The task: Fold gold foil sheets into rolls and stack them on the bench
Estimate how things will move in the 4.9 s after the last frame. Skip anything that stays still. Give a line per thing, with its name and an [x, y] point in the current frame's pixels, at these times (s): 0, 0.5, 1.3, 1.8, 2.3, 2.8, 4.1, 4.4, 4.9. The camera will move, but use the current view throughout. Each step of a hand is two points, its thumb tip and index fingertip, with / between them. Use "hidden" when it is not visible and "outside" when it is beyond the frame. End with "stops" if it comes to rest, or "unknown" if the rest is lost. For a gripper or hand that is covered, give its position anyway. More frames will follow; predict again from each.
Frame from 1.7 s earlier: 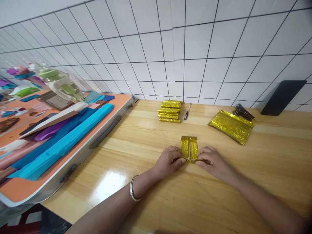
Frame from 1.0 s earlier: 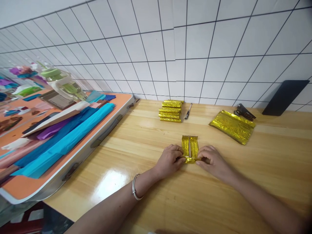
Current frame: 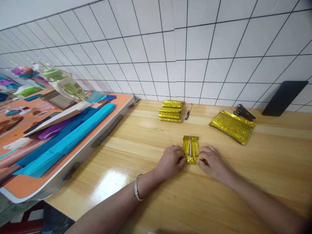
left hand: [186, 159]/[185, 160] [183, 166]/[190, 160] [184, 169]/[192, 164] [187, 168]/[191, 163] [184, 162]/[186, 163] [186, 159]/[186, 161] [191, 169]/[194, 168] [189, 175]/[194, 168] [192, 183]/[195, 162]
right hand: [199, 160]/[202, 164] [201, 167]/[197, 162] [200, 167]/[192, 163] [198, 165]/[193, 162] [201, 164]/[198, 163] [200, 160]/[201, 162] [200, 158]/[202, 158] [201, 157]/[202, 153] [192, 176]/[188, 158]

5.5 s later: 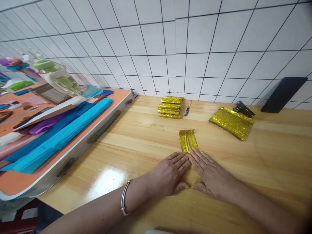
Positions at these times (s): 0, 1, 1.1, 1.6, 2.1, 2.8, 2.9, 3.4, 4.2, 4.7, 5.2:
folded gold foil sheet: [189, 143] [176, 156] [178, 154] [183, 148] [183, 147] [184, 147] stops
left hand: [189, 188]/[193, 161] [163, 171]/[163, 149] [167, 170]/[169, 147] [175, 161]/[184, 150] [172, 152]/[179, 142] [180, 167]/[183, 144] [179, 162]/[184, 145] [176, 157]/[182, 145] [175, 157]/[180, 153] stops
right hand: [193, 185]/[189, 157] [196, 179]/[189, 158] [196, 175]/[189, 155] [194, 163]/[191, 149] [199, 158]/[192, 151] [195, 158]/[191, 152] [197, 158]/[191, 152] [201, 159]/[192, 154] [202, 158]/[194, 154] [201, 158]/[196, 158] [200, 158]/[196, 156]

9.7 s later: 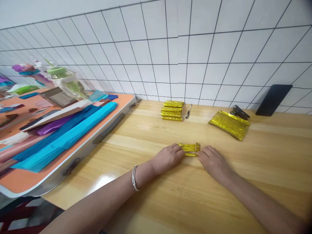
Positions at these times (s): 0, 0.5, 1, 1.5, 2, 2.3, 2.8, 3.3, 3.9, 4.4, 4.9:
left hand: [180, 155]/[184, 155] [178, 157]/[183, 156] [178, 158]/[184, 153] [180, 156]/[184, 153] [180, 154]/[182, 152] [180, 151]/[180, 151] [180, 148]/[178, 148] [180, 150]/[179, 151] [178, 150]/[182, 150] [180, 146]/[182, 145] [179, 147]/[181, 147]
right hand: [200, 157]/[197, 155] [202, 158]/[196, 155] [203, 158]/[197, 155] [204, 157]/[196, 155] [202, 153]/[198, 153] [201, 149]/[198, 151] [199, 147]/[200, 148] [199, 148]/[200, 149] [203, 146]/[201, 147] [206, 148]/[202, 142] [205, 147]/[202, 148]

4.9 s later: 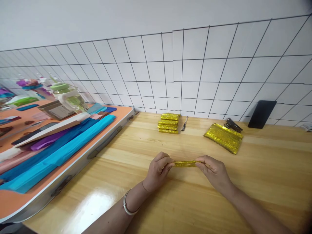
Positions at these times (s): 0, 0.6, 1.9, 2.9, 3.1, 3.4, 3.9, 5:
folded gold foil sheet: [185, 164] [185, 162] [185, 169] [181, 176] [185, 175] [182, 169] [179, 163] [185, 170]
left hand: [173, 163]/[175, 163] [175, 163]/[177, 159] [179, 166]/[181, 162] [172, 159]/[182, 164] [177, 165]/[183, 168] [173, 160]/[175, 166] [175, 160]/[177, 166] [180, 169]/[173, 172]
right hand: [198, 163]/[195, 164] [201, 166]/[196, 162] [189, 170]/[191, 175] [183, 174]/[182, 178] [187, 174]/[189, 178] [188, 170]/[191, 178] [186, 169]/[188, 178] [192, 168]/[191, 171]

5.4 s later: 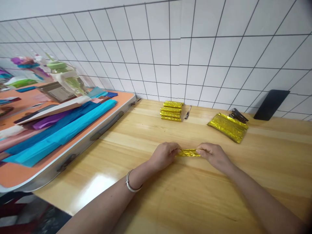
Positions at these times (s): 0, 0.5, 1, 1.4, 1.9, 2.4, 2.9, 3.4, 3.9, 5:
folded gold foil sheet: [189, 153] [190, 157] [189, 156] [196, 147] [185, 162] [186, 158] [186, 158] [188, 153] [199, 150] [199, 145]
left hand: [178, 150]/[181, 153] [182, 154]/[185, 155] [181, 152]/[177, 155] [170, 141]/[166, 145] [183, 159]/[181, 160] [177, 154]/[170, 156] [179, 153]/[178, 157] [178, 148]/[175, 153] [193, 154]/[191, 145] [192, 141]/[188, 148]
right hand: [198, 150]/[197, 155] [194, 155]/[194, 158] [197, 153]/[203, 157] [204, 148]/[209, 153] [191, 160]/[194, 164] [196, 156]/[197, 160] [191, 156]/[191, 158] [198, 150]/[200, 155] [206, 148]/[206, 154] [207, 142]/[206, 147]

